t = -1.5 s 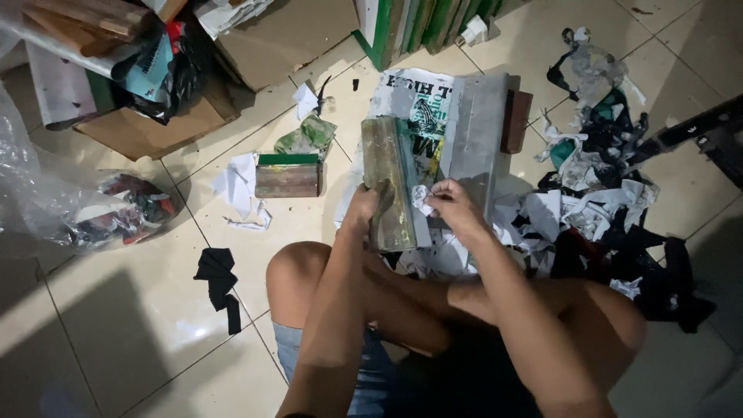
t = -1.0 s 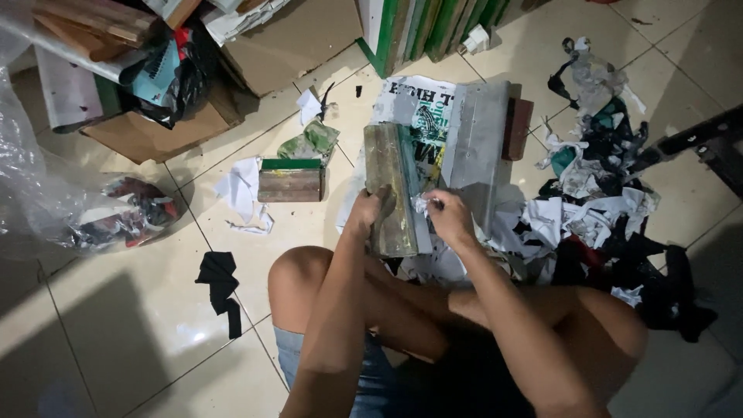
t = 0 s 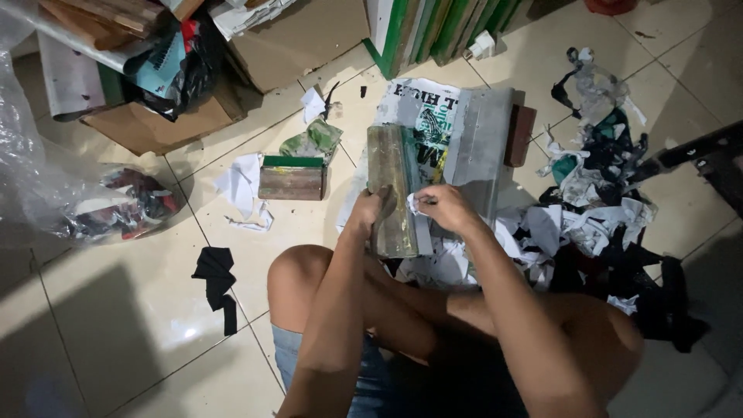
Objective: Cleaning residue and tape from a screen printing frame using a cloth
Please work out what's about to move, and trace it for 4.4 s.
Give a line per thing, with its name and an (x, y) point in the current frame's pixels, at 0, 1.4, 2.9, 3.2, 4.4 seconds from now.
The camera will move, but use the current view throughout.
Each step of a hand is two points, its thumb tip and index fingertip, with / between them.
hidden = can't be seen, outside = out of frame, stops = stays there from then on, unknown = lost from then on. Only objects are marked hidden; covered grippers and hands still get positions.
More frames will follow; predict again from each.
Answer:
long wooden squeegee with green blade: (395, 190) (391, 195) (388, 190) (382, 192) (374, 182)
crumpled white cloth: (416, 203) (405, 191) (406, 236) (402, 168) (457, 244)
left hand: (386, 186)/(374, 191) (390, 188)/(374, 204) (388, 184)/(373, 200) (390, 182)/(375, 198) (377, 180)/(359, 188)
right hand: (418, 204)/(414, 197) (404, 191)/(404, 192) (410, 236)/(405, 233) (406, 168)/(404, 165) (469, 239)/(470, 242)

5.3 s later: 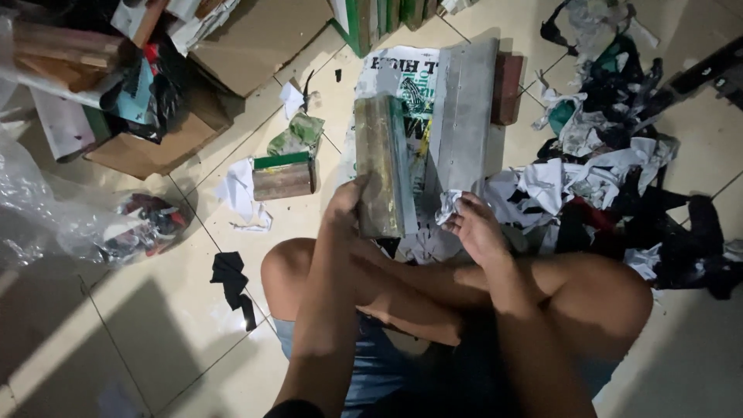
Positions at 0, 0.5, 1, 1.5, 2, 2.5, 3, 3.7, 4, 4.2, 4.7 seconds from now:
crumpled white cloth: (449, 207) (450, 207) (435, 189) (423, 174) (412, 186) (407, 183) (407, 187) (410, 181) (408, 171) stops
left hand: (375, 171)/(371, 182) (371, 194)/(366, 195) (383, 193)/(370, 197) (378, 191)/(371, 197) (377, 191)/(369, 196) (376, 190)/(381, 201) (377, 191)/(371, 196) stops
right hand: (456, 201)/(458, 200) (455, 202)/(459, 203) (447, 183)/(449, 183) (428, 178)/(427, 168) (415, 188)/(411, 185) (403, 185)/(410, 176) (414, 187)/(403, 186) (409, 184)/(407, 177) (404, 173)/(400, 164) (406, 170)/(406, 167) (393, 175)/(395, 173)

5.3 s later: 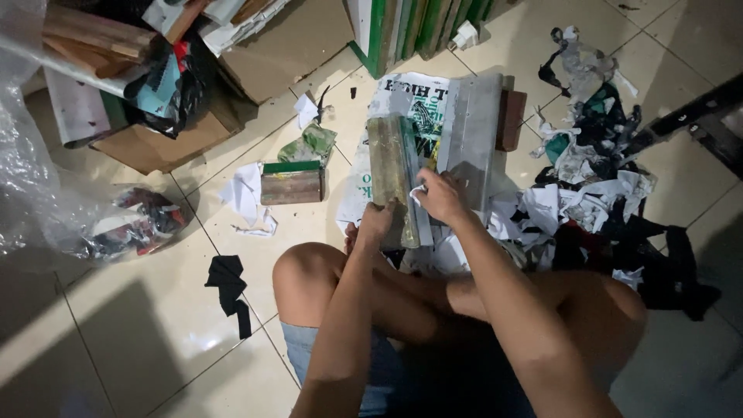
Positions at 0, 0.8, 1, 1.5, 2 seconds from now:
crumpled white cloth: (418, 193) (408, 199) (412, 221) (405, 194) (400, 172)
left hand: (392, 199)/(380, 205) (383, 195)/(384, 213) (382, 196)/(375, 212) (382, 200)/(374, 214) (379, 195)/(368, 215)
right hand: (415, 193)/(418, 180) (406, 203)/(408, 206) (413, 222)/(408, 223) (408, 194)/(408, 200) (409, 174)/(403, 179)

